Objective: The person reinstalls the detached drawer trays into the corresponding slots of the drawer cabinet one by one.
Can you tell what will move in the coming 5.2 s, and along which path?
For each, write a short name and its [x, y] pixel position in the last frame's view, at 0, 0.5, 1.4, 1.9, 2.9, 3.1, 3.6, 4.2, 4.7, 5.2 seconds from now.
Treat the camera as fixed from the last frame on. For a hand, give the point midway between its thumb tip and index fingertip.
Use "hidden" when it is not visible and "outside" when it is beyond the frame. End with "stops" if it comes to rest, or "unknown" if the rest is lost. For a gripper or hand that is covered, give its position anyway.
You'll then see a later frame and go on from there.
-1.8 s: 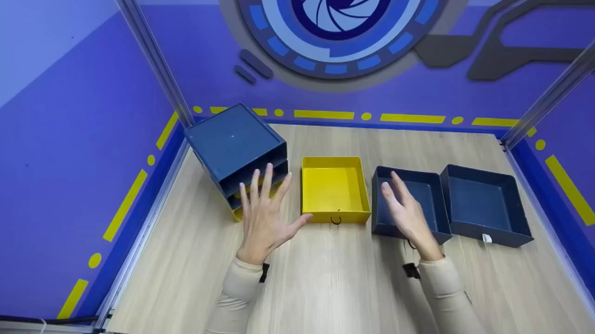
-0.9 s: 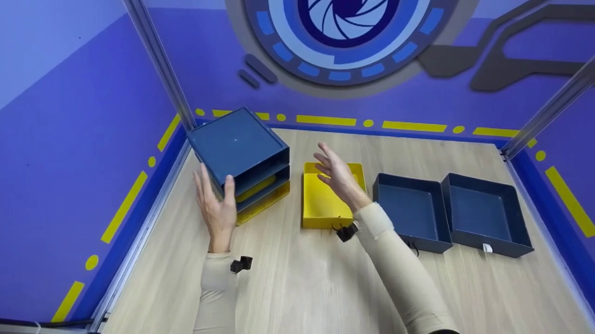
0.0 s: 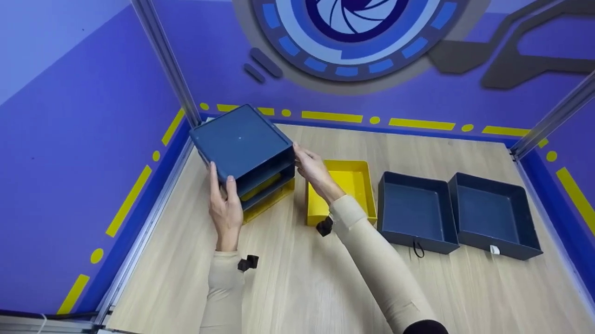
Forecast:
dark blue drawer cabinet with yellow base: [246, 158] [248, 166] [248, 173] stops
yellow drawer tray: [341, 191] [341, 191] [341, 191] [341, 191] [344, 192] [347, 198] [338, 220] [312, 234] [306, 237] [300, 238]
left hand: [225, 173] [231, 187] [240, 196] stops
right hand: [295, 150] [298, 159] [325, 190] [334, 223] [351, 223] [356, 231] [354, 256] [335, 266] [332, 267] [325, 267]

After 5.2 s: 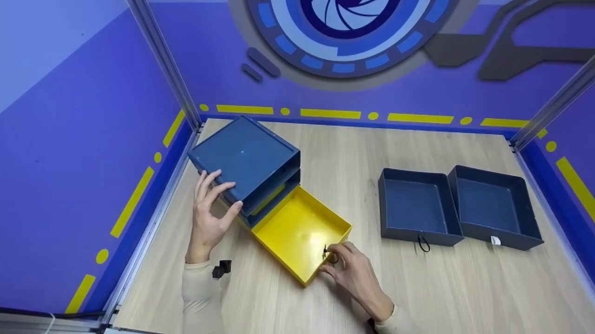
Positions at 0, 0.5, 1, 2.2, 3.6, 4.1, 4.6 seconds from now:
yellow drawer tray: [301, 234] [295, 228] [292, 227] [280, 216] [276, 212] stops
right hand: [327, 262] [316, 251] [319, 249] [289, 231] [293, 224] [323, 219] [357, 211]

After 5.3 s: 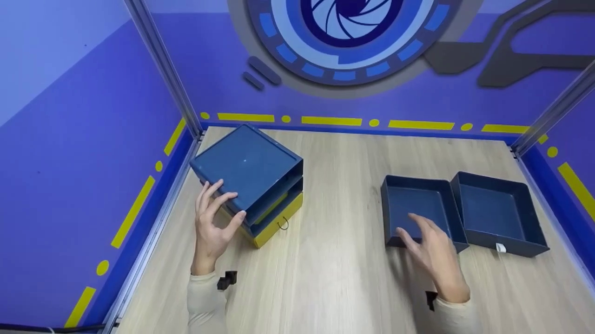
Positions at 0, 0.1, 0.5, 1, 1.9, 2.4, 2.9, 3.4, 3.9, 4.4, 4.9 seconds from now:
dark blue drawer tray with black loop: [423, 213] [423, 213] [423, 213] [423, 213] [422, 214] [418, 213] [394, 213] [368, 215] [355, 216] [336, 218] [320, 229]
right hand: [406, 226] [411, 229] [429, 238] [421, 243] [425, 244] [424, 246] [404, 247] [384, 250] [372, 253] [356, 256] [342, 264]

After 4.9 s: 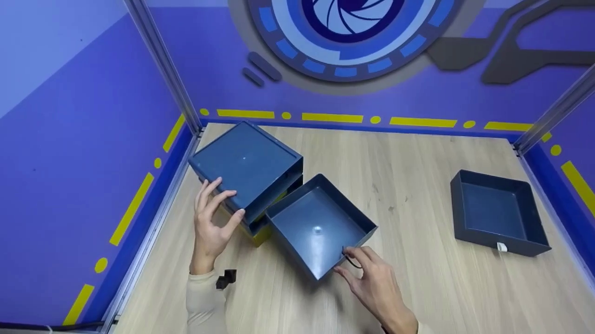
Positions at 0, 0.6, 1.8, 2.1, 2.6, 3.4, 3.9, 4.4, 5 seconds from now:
dark blue drawer tray with black loop: [320, 227] [307, 231] [299, 226] [299, 225] [297, 224] [296, 224] [295, 221] [293, 219] [291, 218]
right hand: [342, 263] [331, 268] [321, 257] [320, 256] [317, 254] [315, 251] [313, 247] [310, 244] [306, 241]

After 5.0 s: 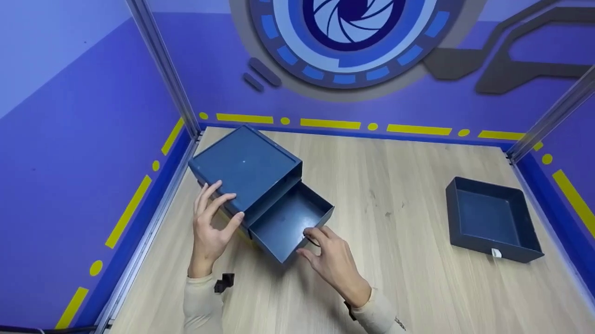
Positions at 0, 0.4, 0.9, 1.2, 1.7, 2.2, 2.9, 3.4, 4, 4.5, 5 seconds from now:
dark blue drawer tray with black loop: [290, 222] [290, 222] [288, 221] [288, 219] [286, 218] [286, 218] [286, 217] [285, 216] [283, 215] [281, 214] [279, 213]
right hand: [304, 245] [303, 244] [301, 243] [300, 242] [297, 240] [294, 237] [299, 237] [295, 237] [291, 234] [286, 230] [282, 226]

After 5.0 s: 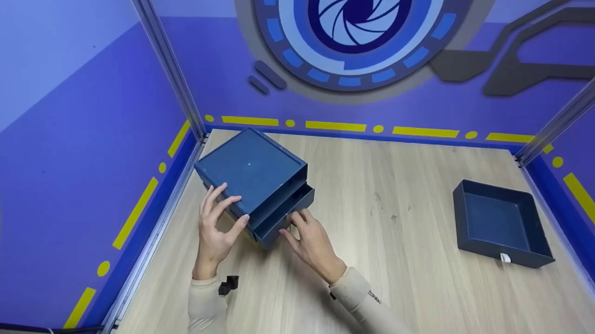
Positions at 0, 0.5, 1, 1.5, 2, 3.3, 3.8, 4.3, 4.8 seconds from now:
right hand: [287, 228] [284, 224] [280, 221] [282, 223] [309, 215] [388, 214] [428, 231] [460, 233] [486, 240]

